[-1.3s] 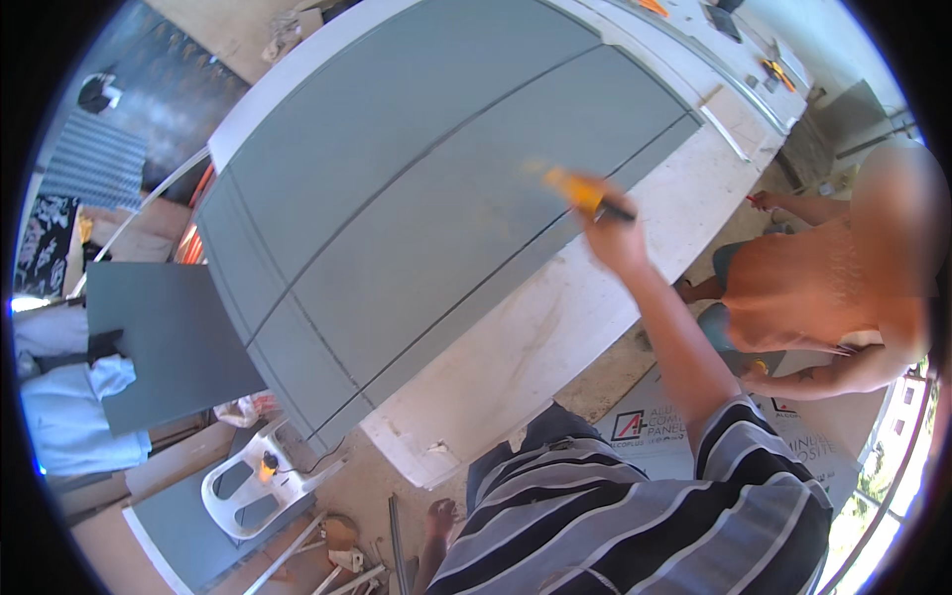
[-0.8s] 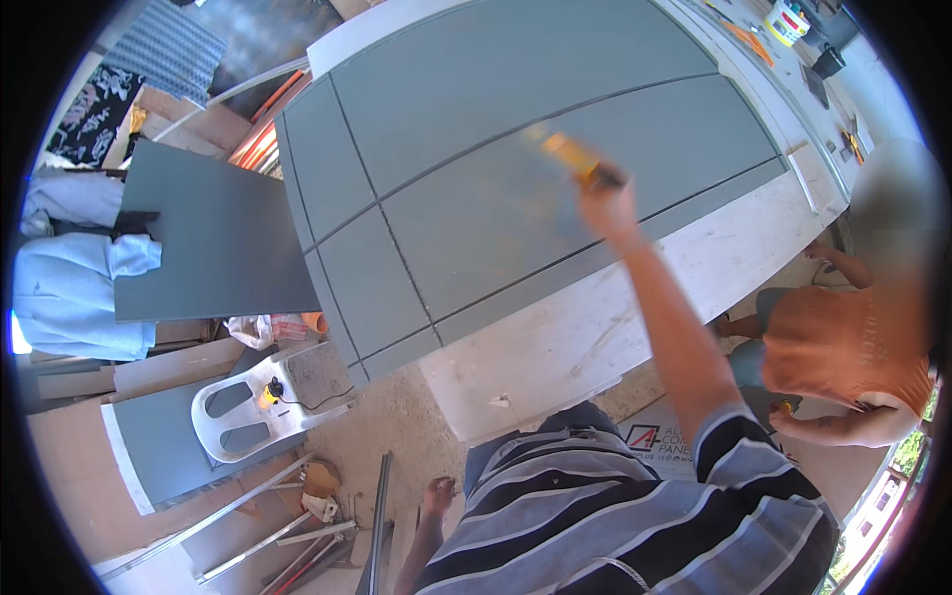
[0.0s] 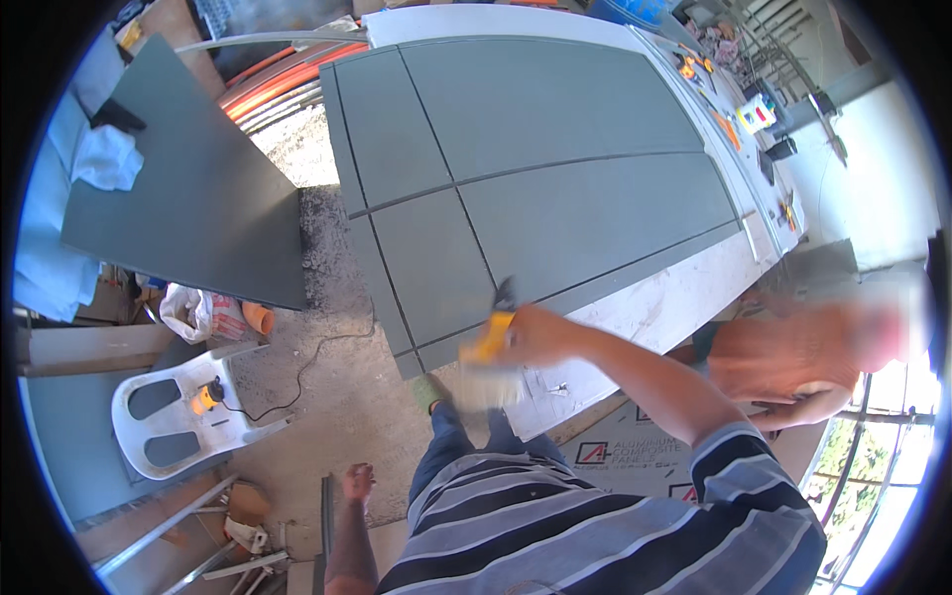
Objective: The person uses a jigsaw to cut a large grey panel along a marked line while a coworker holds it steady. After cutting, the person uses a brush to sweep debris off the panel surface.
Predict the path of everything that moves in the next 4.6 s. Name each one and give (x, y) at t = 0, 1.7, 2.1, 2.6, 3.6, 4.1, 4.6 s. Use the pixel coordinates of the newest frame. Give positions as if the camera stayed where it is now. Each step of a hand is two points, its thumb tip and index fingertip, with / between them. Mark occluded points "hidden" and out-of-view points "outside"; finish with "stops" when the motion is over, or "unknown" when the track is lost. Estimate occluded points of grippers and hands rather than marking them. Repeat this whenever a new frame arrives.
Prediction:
yellow and black paintbrush: (492, 342) (631, 346) (495, 443) (445, 393) (500, 424) (511, 430) (480, 419)
large grey grooved panel: (521, 171) (521, 171) (521, 171) (521, 171) (521, 171) (535, 187) (561, 177)
left hand: (369, 465)/(369, 464) (385, 485)/(382, 481) (354, 433)/(349, 424) (322, 273)/(328, 272) (325, 188)/(332, 198) (369, 172)/(361, 170) (418, 160)/(399, 158)
right hand: (497, 321)/(498, 306) (619, 358)/(628, 339) (506, 453)/(497, 435) (436, 403)/(440, 382) (483, 435)/(502, 433) (495, 432)/(502, 431) (465, 416)/(475, 426)

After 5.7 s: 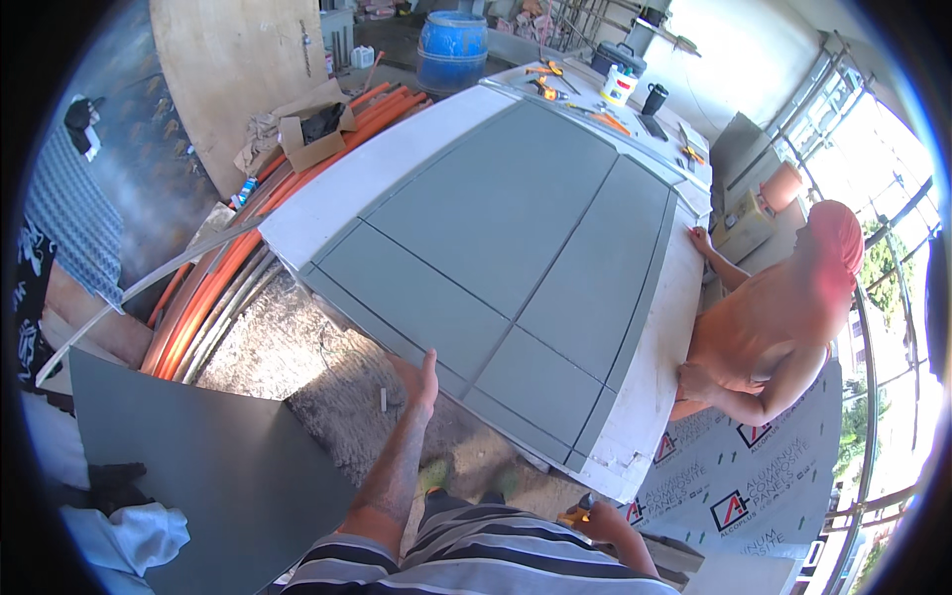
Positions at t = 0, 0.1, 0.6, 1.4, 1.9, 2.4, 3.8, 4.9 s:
yellow and black paintbrush: (577, 515) (579, 511) (579, 359) (457, 248) (391, 214) (363, 204) (291, 234) (355, 108)
large grey grooved panel: (506, 268) (513, 270) (532, 249) stops
left hand: (431, 351)/(387, 354) (432, 361)/(385, 355) (386, 485)/(377, 478) (295, 465)/(298, 466) (211, 348)/(214, 349) (218, 357)/(217, 362) (235, 232)/(234, 234) (372, 107)/(381, 108)
right hand: (569, 523)/(573, 516) (573, 515)/(575, 505) (578, 361)/(584, 350) (443, 249)/(460, 245) (382, 215)/(395, 206) (361, 202)/(373, 198) (286, 233)/(294, 235) (360, 127)/(374, 132)

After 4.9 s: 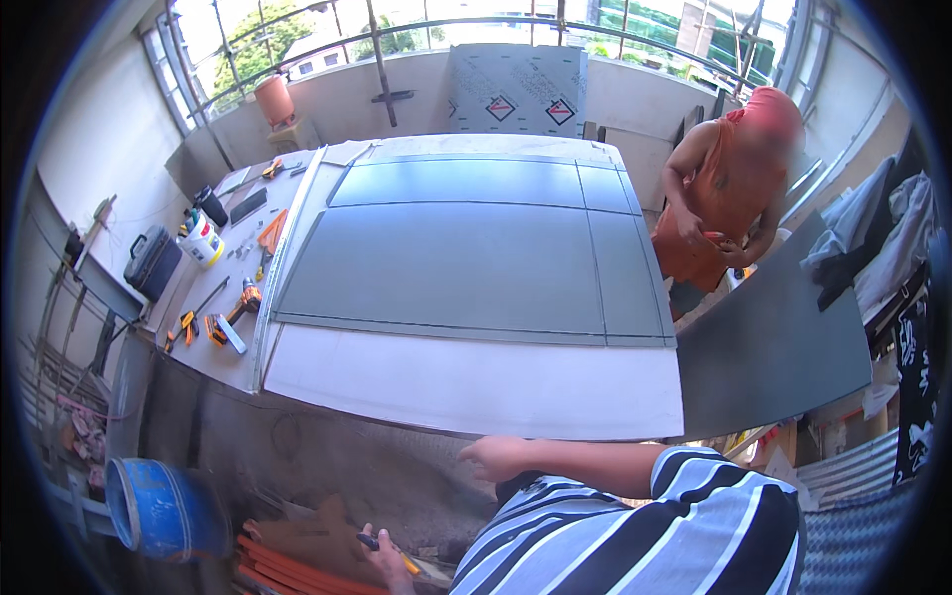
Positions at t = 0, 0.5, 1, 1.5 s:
yellow and black paintbrush: (399, 559) (325, 455) (248, 366) (223, 278)
left hand: (384, 530)/(371, 522) (324, 429)/(317, 416) (271, 363)/(268, 336) (244, 281)/(231, 254)
right hand: (481, 472)/(465, 458) (404, 447)/(396, 432) (418, 365)/(422, 352) (384, 410)/(398, 395)

